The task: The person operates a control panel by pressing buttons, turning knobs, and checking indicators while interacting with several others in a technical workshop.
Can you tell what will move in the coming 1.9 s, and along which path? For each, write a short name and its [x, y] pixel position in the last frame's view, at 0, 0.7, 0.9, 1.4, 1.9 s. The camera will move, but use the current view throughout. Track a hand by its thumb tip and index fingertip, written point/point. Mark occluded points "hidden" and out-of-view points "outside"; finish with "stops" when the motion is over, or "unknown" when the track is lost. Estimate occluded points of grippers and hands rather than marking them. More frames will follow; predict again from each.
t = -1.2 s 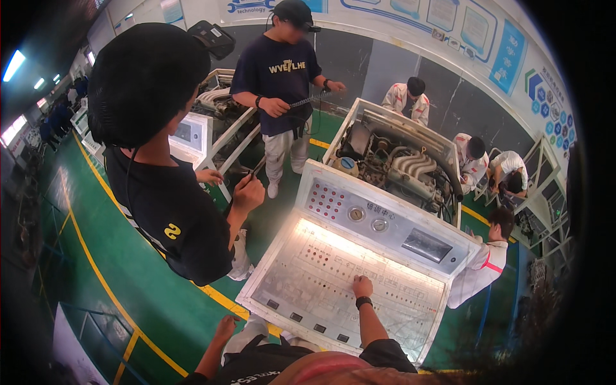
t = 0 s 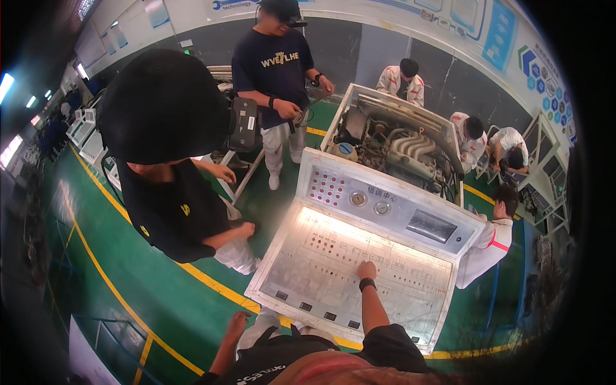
right hand: [363, 258]/[364, 264] [357, 261]/[357, 265] [357, 261]/[356, 264] [353, 264]/[354, 266] [353, 266]/[354, 268]

